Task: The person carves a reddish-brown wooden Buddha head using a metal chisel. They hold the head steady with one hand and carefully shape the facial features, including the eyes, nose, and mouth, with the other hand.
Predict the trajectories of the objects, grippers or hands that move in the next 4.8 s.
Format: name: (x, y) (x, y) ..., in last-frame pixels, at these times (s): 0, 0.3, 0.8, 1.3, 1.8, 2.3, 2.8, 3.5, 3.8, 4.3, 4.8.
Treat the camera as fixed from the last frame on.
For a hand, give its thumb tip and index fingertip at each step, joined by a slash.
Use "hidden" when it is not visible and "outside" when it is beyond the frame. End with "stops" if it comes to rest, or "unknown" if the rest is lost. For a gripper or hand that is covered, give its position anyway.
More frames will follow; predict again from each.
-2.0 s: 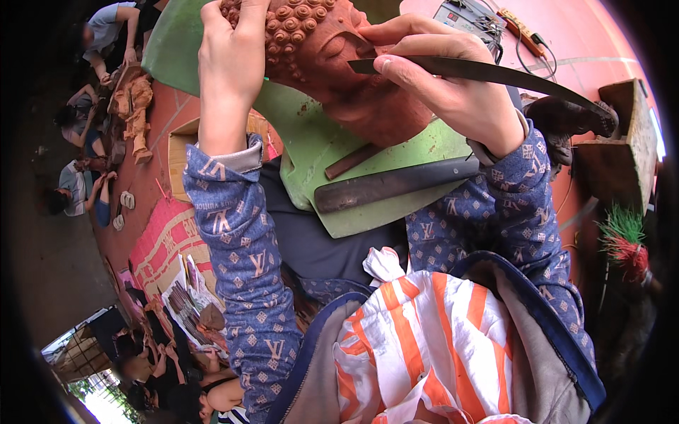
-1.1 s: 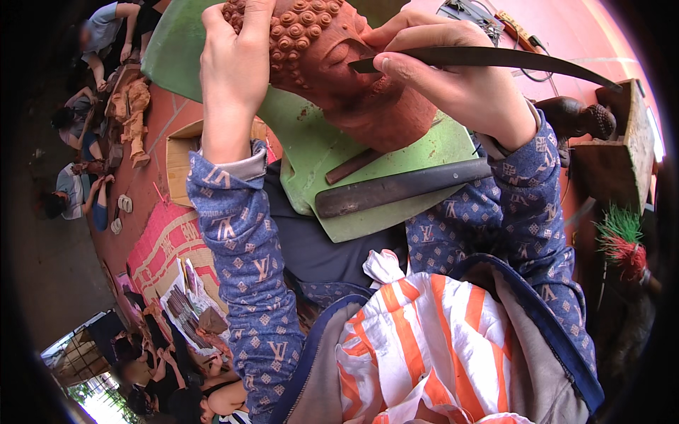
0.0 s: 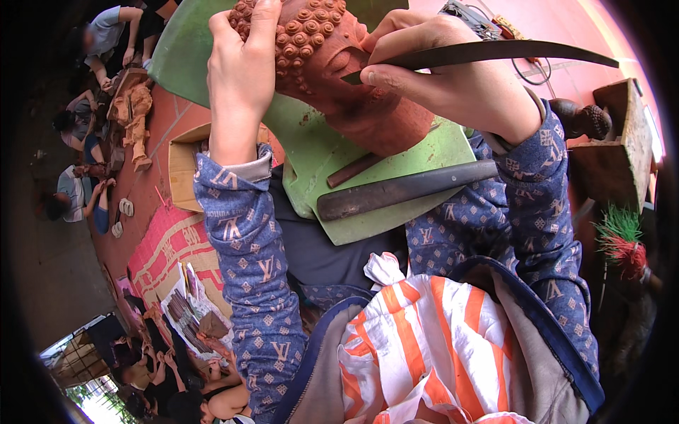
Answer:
long flat metal chisel: (483, 50) (488, 45) (483, 40) (479, 39) (476, 22) (478, 22) (472, 16) (471, 65) (472, 74) (475, 72) (476, 77)
right hand: (375, 79)/(387, 71) (378, 73)/(388, 68) (375, 68)/(379, 56) (374, 65)/(379, 55) (381, 56)/(380, 45) (389, 56)/(382, 42) (377, 54)/(379, 45) (377, 72)/(372, 57) (382, 73)/(374, 57) (386, 68)/(377, 59) (388, 74)/(379, 67)

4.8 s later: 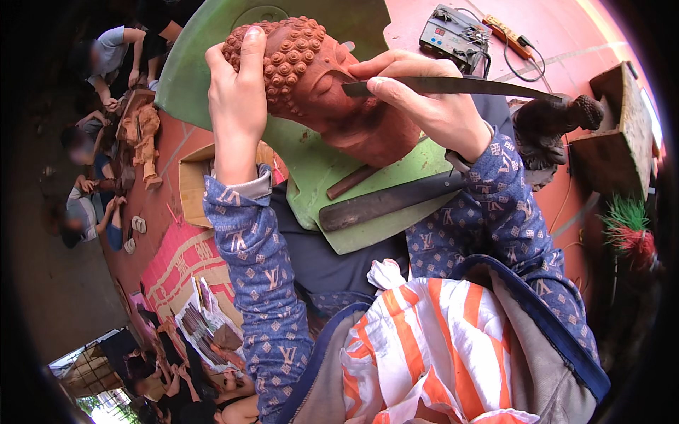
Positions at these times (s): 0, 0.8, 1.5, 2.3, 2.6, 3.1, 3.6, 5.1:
reddish-brown wooden Buddha head: (324, 88) (322, 87) (322, 86) (324, 82) (324, 79) (323, 70) (316, 64) hidden
long flat metal chisel: (454, 85) (442, 107) (443, 85) (491, 109) (482, 151) (408, 151) (388, 150) (417, 141)
left hand: (253, 26)/(237, 39) (252, 25)/(239, 39) (251, 26)/(241, 39) (251, 37)/(218, 40) (322, 90)/(238, 26) (327, 98)/(255, 23) (327, 87)/(271, 17) unknown
right hand: (370, 92)/(363, 86) (351, 112)/(357, 100) (359, 90)/(353, 85) (427, 98)/(421, 101) (422, 123)/(430, 112) (369, 121)/(358, 97) (353, 113)/(344, 98) (365, 109)/(346, 95)

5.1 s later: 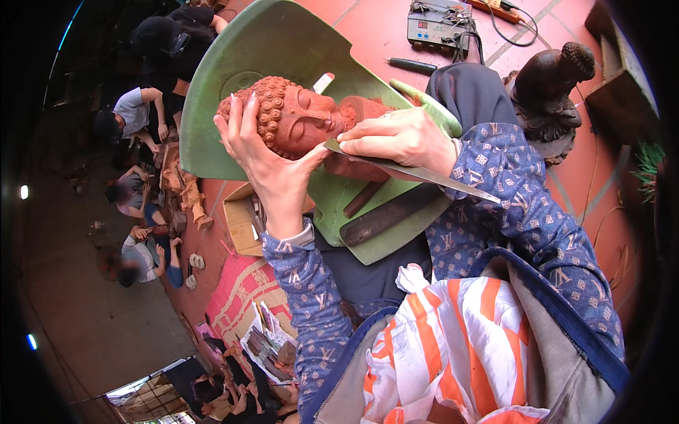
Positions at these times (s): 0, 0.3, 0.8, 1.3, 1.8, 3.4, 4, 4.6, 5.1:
long flat metal chisel: (414, 172) (402, 172) (410, 178) (408, 164) (403, 160) (409, 162) (409, 160) (402, 167) (395, 169)
right hand: (364, 153)/(343, 147) (358, 154)/(339, 144) (361, 158)/(343, 152) (356, 150)/(338, 141) (352, 146)/(335, 136) (357, 152)/(337, 144) (354, 150)/(334, 141) (352, 153)/(333, 145) (351, 156)/(334, 146)

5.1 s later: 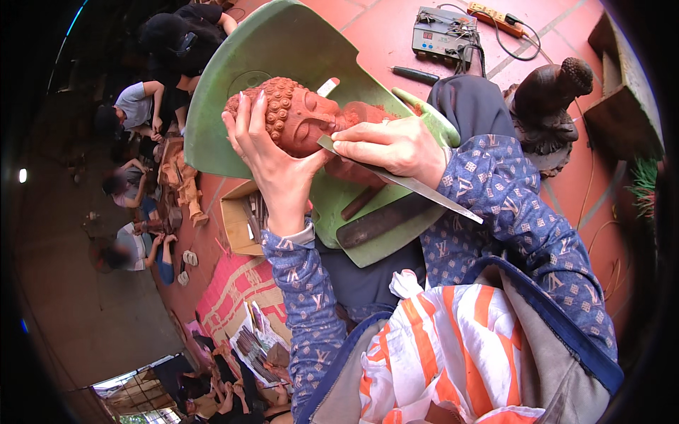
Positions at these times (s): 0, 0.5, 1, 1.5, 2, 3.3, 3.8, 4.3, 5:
long flat metal chisel: (401, 179) (405, 193) (393, 186) (405, 191) (390, 184) (448, 172) (383, 180) (386, 175) (382, 180)
right hand: (359, 164)/(344, 153) (363, 169)/(347, 157) (358, 166)/(344, 153) (366, 165)/(347, 154) (360, 164)/(342, 151) (393, 159)/(380, 150) (339, 168)/(342, 159) (343, 164)/(346, 158) (342, 170)/(344, 164)

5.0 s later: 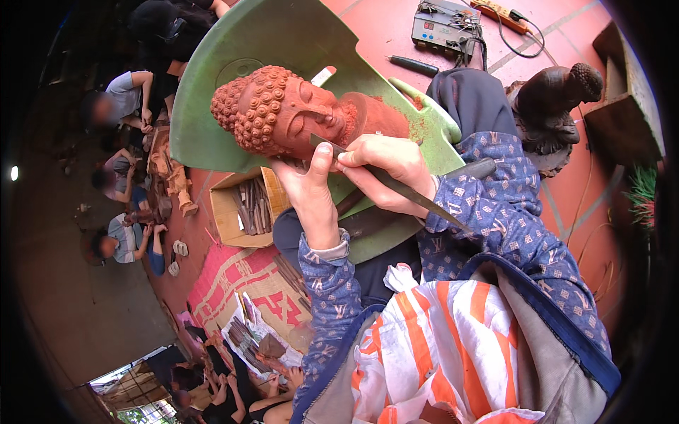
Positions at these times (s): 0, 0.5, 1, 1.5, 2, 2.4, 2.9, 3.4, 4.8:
long flat metal chisel: (392, 182) (402, 182) (397, 173) (400, 162) (410, 157) (400, 144) (414, 153) (396, 172) (414, 143)
left hand: (332, 145)/(286, 127) (334, 142)/(293, 127) (328, 139)/(288, 123) (328, 134)/(276, 121) (334, 136)/(278, 125) (327, 130)/(281, 120) (339, 135)/(290, 125) (327, 137)/(294, 124) (334, 128)/(270, 127)
right hand: (350, 171)/(352, 164) (354, 168)/(358, 162) (347, 162)/(349, 155) (348, 151)/(347, 152) (353, 147)/(351, 148) (350, 141)/(348, 141) (365, 150)/(363, 148) (366, 160)/(357, 151) (370, 132)/(359, 131)

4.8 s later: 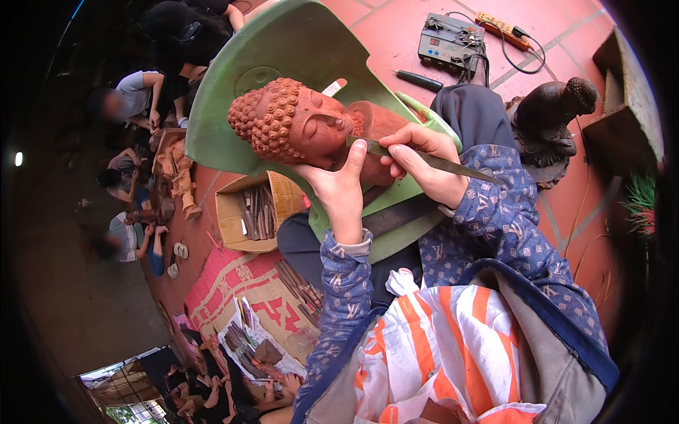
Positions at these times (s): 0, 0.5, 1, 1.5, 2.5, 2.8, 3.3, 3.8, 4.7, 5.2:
reddish-brown wooden Buddha head: (318, 126) (317, 125) (319, 126) (330, 124) (329, 124) (332, 123) (326, 127) stops
long flat metal chisel: (426, 160) (414, 146) (426, 162) (393, 198) (411, 192) (403, 191) (393, 192) (415, 184) (421, 167) (413, 162)
left hand: (354, 142)/(291, 137) (350, 142)/(296, 136) (360, 146)/(267, 151) (344, 169)/(327, 94) (358, 154)/(331, 105) (338, 158)/(309, 94) (262, 104)/(264, 82) stops
right hand: (388, 148)/(378, 147) (382, 138)/(371, 140) (394, 154)/(384, 149) (365, 189)/(360, 178) (384, 179)/(379, 168) (379, 183)/(373, 167) (375, 190)/(373, 181) (380, 172)/(385, 170) (385, 164)/(388, 159) (379, 157)/(382, 156)

